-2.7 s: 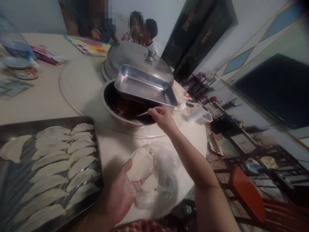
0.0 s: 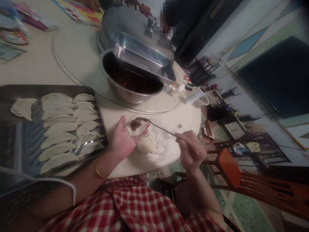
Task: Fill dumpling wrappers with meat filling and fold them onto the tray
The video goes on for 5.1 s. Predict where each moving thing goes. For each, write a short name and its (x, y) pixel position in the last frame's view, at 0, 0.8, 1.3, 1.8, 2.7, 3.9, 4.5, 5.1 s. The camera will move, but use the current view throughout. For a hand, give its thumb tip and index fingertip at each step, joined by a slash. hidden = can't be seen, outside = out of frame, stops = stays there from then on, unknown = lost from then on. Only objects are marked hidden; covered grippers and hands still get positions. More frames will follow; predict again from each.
round dumpling wrapper: (136, 126) (135, 126) (136, 127) (143, 132) (153, 148) (152, 143) (151, 141) (155, 144)
metal spoon: (158, 127) (167, 93) hidden hidden hidden hidden hidden hidden
left hand: (126, 117)/(135, 116) (127, 118)/(141, 116) (128, 119)/(140, 118) (137, 121)/(150, 123) (152, 138)/(156, 138) (144, 130)/(157, 131) (142, 128)/(158, 130) (148, 130)/(159, 131)
right hand: (178, 141)/(174, 134) (174, 99)/(169, 97) (157, 82)/(156, 89) (171, 125)/(164, 125) (189, 137)/(184, 134) (155, 163)/(156, 146) (182, 140)/(179, 133) (190, 133)/(180, 127)

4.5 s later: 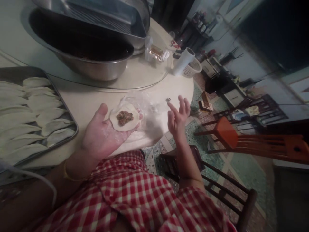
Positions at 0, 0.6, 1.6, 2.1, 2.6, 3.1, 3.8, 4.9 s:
round dumpling wrapper: (125, 118) (131, 121) (117, 119) (116, 116) (116, 114) (120, 115) (123, 118) (129, 123)
left hand: (107, 104)/(132, 105) (116, 106)/(135, 106) (109, 108)/(136, 106) (96, 102)/(129, 100) (92, 101)/(123, 99) (96, 102)/(126, 101) (102, 103)/(130, 103) (113, 106)/(136, 107)
right hand: (165, 113)/(163, 106) (171, 103)/(163, 100) (113, 144)/(112, 122) (109, 152)/(104, 124) (130, 148)/(121, 127) (137, 135)/(127, 126) (135, 139)/(132, 124) (146, 126)/(143, 118)

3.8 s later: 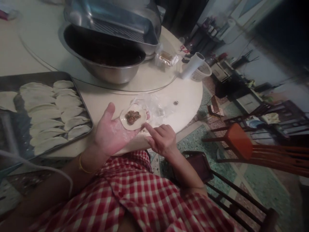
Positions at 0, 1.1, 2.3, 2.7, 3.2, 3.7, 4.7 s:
round dumpling wrapper: (133, 117) (138, 122) (141, 131) (140, 134) (135, 137) (140, 137) (137, 136)
left hand: (116, 102)/(140, 104) (125, 106)/(145, 108) (132, 108)/(156, 117) (142, 121)/(152, 120) (134, 127)/(143, 124) (141, 144)/(141, 123) (138, 127)/(142, 127)
right hand: (143, 138)/(140, 123) (154, 127)/(151, 119) (145, 142)/(144, 144) (141, 146)/(139, 150) (142, 142)/(141, 140) (143, 142)/(144, 140) (138, 143)/(138, 144)

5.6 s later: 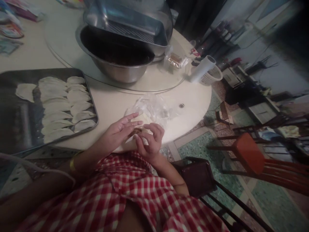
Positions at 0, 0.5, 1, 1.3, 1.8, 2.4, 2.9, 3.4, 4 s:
left hand: (137, 126)/(139, 115) (135, 126)/(134, 113) (137, 127)/(137, 114) (137, 126)/(137, 113) (137, 128)/(135, 114) (131, 128)/(134, 114) (130, 124)/(131, 123) (128, 124)/(129, 127) (130, 125)/(130, 127)
right hand: (138, 136)/(139, 136) (139, 136)/(139, 136) (140, 129)/(140, 130) (139, 129)/(142, 124) (143, 129)/(142, 128) (141, 133)/(140, 127) (141, 129)/(138, 126) (138, 129)/(136, 125) (136, 130)/(132, 126)

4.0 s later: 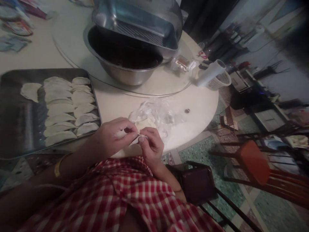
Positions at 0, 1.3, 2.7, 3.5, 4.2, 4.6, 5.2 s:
left hand: (134, 132)/(135, 135) (133, 133)/(137, 135) (131, 136)/(130, 139) (130, 138)/(131, 133) (133, 138)/(138, 130) (134, 139)/(138, 137) (134, 136)/(140, 135)
right hand: (140, 138)/(137, 134) (140, 139)/(137, 132) (134, 142)/(133, 139) (139, 138)/(135, 137) (141, 142)/(135, 131) (140, 145)/(134, 132) (142, 143)/(140, 129)

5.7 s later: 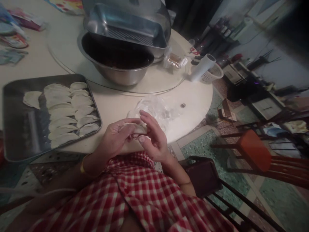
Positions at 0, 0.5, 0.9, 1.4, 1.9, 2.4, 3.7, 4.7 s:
round dumpling wrapper: (138, 130) (141, 131) (143, 134) (142, 134) (144, 136) (143, 135) (143, 134) (147, 136)
left hand: (135, 125)/(139, 121) (140, 133)/(137, 130) (141, 134)/(140, 134) (140, 132)/(141, 131) (138, 131)/(141, 127) (138, 132)/(143, 131) (145, 133)/(143, 131) (144, 132)/(145, 130)
right hand: (140, 140)/(141, 117) (149, 131)/(147, 130) (150, 132)/(146, 131) (145, 136)/(145, 133) (151, 138)/(148, 127) (152, 136)/(149, 136) (152, 136)/(147, 134) (153, 137)/(153, 132)

